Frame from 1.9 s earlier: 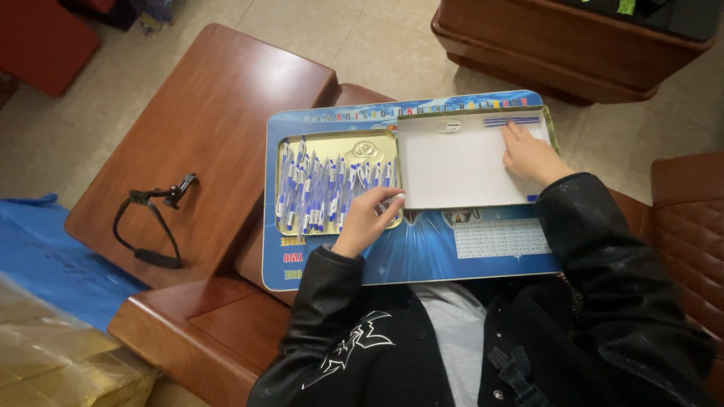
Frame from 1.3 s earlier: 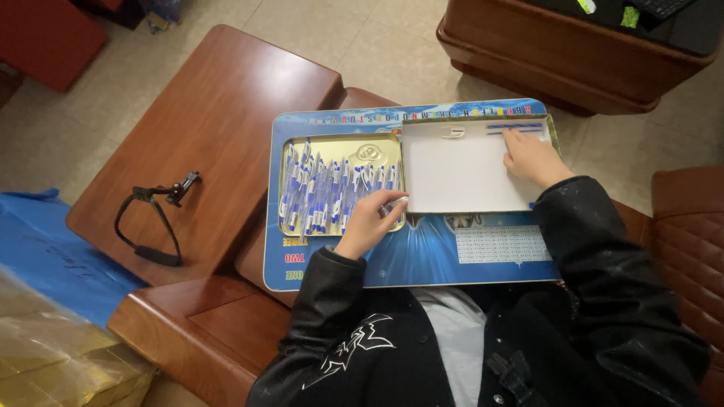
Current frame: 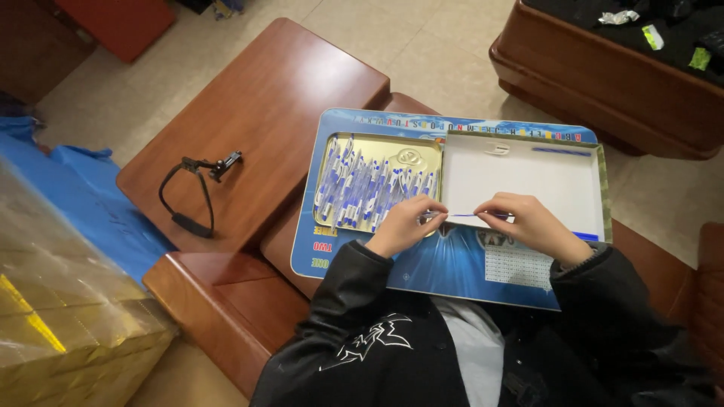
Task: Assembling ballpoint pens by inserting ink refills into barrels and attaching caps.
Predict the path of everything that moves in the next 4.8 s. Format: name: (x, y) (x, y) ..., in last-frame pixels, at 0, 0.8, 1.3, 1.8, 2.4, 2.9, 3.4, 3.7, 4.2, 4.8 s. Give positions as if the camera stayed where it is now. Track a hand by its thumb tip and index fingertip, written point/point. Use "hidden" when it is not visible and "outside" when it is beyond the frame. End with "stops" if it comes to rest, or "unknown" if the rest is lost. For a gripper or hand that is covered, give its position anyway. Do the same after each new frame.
clear pen barrel with white clip: (433, 215) (442, 212) (426, 212) (429, 211) (430, 214) (441, 219) (437, 217) (440, 220) (442, 221) (391, 190)
blue ink refill: (476, 215) (458, 210) hidden hidden hidden hidden hidden hidden hidden hidden
blue pen cap: (584, 236) (584, 236) (577, 236) (572, 236) (508, 202) (474, 214) (462, 213) (461, 216) (458, 218) hidden
left hand: (444, 217)/(445, 212) (445, 216)/(450, 206) (442, 214)/(447, 203) (443, 213)/(447, 202) (447, 212)/(450, 204) (455, 220)/(461, 212) (451, 218)/(454, 210) (454, 220)/(458, 213) (455, 221)/(456, 213) (409, 192)/(412, 190)
right hand: (480, 218)/(474, 216) (456, 221)/(446, 204) (554, 234)/(567, 236) (570, 243)/(571, 242) (501, 207)/(494, 201) (466, 217)/(457, 213) (469, 215)/(466, 202) (462, 220)/(463, 212) (456, 221)/(452, 211) (468, 226)/(472, 186)

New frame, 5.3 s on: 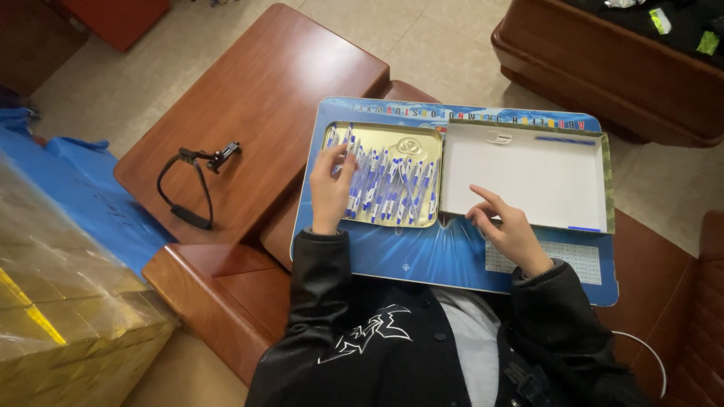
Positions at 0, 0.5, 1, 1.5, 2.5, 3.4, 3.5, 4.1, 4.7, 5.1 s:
blue ink refill: (565, 141) (565, 141) (565, 141) (565, 141) (565, 141) (566, 141) (565, 144) (541, 151) (502, 166) (501, 173)
clear pen barrel with white clip: hidden hidden hidden hidden hidden hidden hidden hidden (361, 170) (420, 188)
left hand: (351, 156)/(348, 143) (361, 175)/(357, 169) (368, 199)/(355, 188) (446, 223)/(456, 187) (451, 228)/(456, 199) (456, 230)/(454, 205) (457, 232)/(456, 205) (370, 182)/(364, 182) (366, 186)/(363, 176) (427, 192)/(431, 181)
right hand: (475, 215)/(470, 185) (477, 213)/(469, 191) (474, 219)/(473, 217) (451, 221)/(451, 209) (574, 169)/(571, 158) (581, 150)/(577, 152) (585, 150)/(578, 153) (544, 169)/(548, 167) (508, 183)/(510, 172) (490, 190)/(488, 182)

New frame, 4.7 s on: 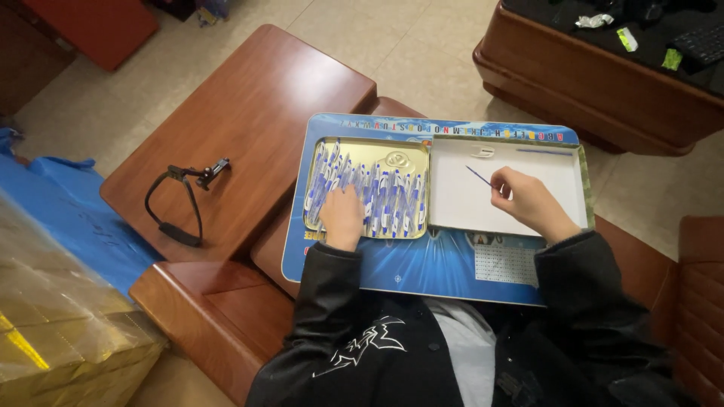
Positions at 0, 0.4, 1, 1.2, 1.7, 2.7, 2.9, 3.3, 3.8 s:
blue ink refill: (484, 180) (483, 187) (474, 197) (477, 200) (496, 233) (488, 232) (485, 230) (479, 220) (537, 200)
clear pen barrel with white clip: (350, 187) (407, 203) (454, 234) (450, 231) (448, 225) (446, 228) (446, 227) (457, 228) (468, 241)
blue pen cap: hidden hidden (437, 238) (435, 218) (442, 201) (444, 225) (443, 217) (462, 220) (498, 213)
left hand: (355, 202)/(352, 192) (414, 206)/(417, 195) (459, 242)/(466, 228) (454, 235)/(455, 226) (450, 223)/(452, 222) (455, 232)/(448, 222) (455, 230)/(447, 218) (462, 237)/(453, 226) (464, 244)/(464, 241)
right hand: (491, 196)/(492, 185) (474, 203)/(472, 195) (471, 216)/(467, 212) (473, 213)/(469, 208) (456, 226)/(453, 219) (456, 226)/(451, 228) (457, 223)/(450, 225) (460, 223)/(451, 217) (511, 203)/(494, 206)

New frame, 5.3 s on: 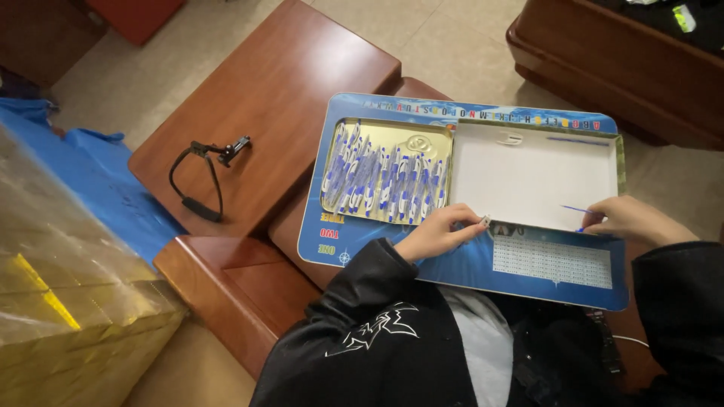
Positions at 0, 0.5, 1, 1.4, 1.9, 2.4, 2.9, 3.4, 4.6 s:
blue ink refill: (583, 210) (555, 201) (540, 176) (549, 155) (561, 127) (496, 168) (472, 161) (470, 152) (474, 183)
clear pen barrel with white clip: (486, 224) (486, 226) (502, 191) (573, 128) (548, 123) (506, 167) hidden hidden (480, 139)
blue ink refill: hidden hidden hidden (494, 185) (488, 189) (489, 185) (489, 184) (493, 184) (426, 148)
left hand: (481, 230)/(484, 230) (476, 219)/(476, 206) (470, 210)/(475, 206) (471, 211)/(478, 210) (468, 210)/(474, 214) (471, 209)/(474, 211) (470, 209)/(475, 213) (470, 209)/(475, 213) (423, 177)/(437, 181)
right hand: (585, 232)/(587, 234) (543, 209)/(540, 212) (504, 195)/(507, 177) (560, 138)/(554, 137) (549, 127)/(555, 102) (496, 173)/(496, 168) (476, 159)/(480, 160) (472, 154)/(475, 148) (469, 198)/(470, 198)

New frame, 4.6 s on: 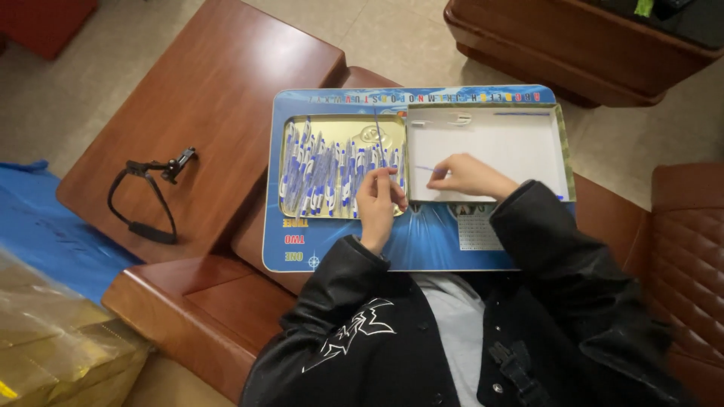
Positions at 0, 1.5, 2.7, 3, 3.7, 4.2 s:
blue ink refill: (432, 170) (419, 182) (492, 125) (519, 121) (517, 123) (514, 130)
blue ink refill: (380, 141) (401, 154) (497, 125) (521, 118) stops
left hand: (381, 171)/(396, 173) (394, 174)/(407, 178) (419, 187)/(423, 170) (422, 190)/(423, 170) (419, 193)/(423, 174) (337, 164)/(337, 164)
right hand: (430, 186)/(431, 185) (415, 175)/(411, 186) (495, 131)/(498, 130) (527, 126)/(527, 130) (519, 125)/(522, 120) (517, 133)/(516, 125)

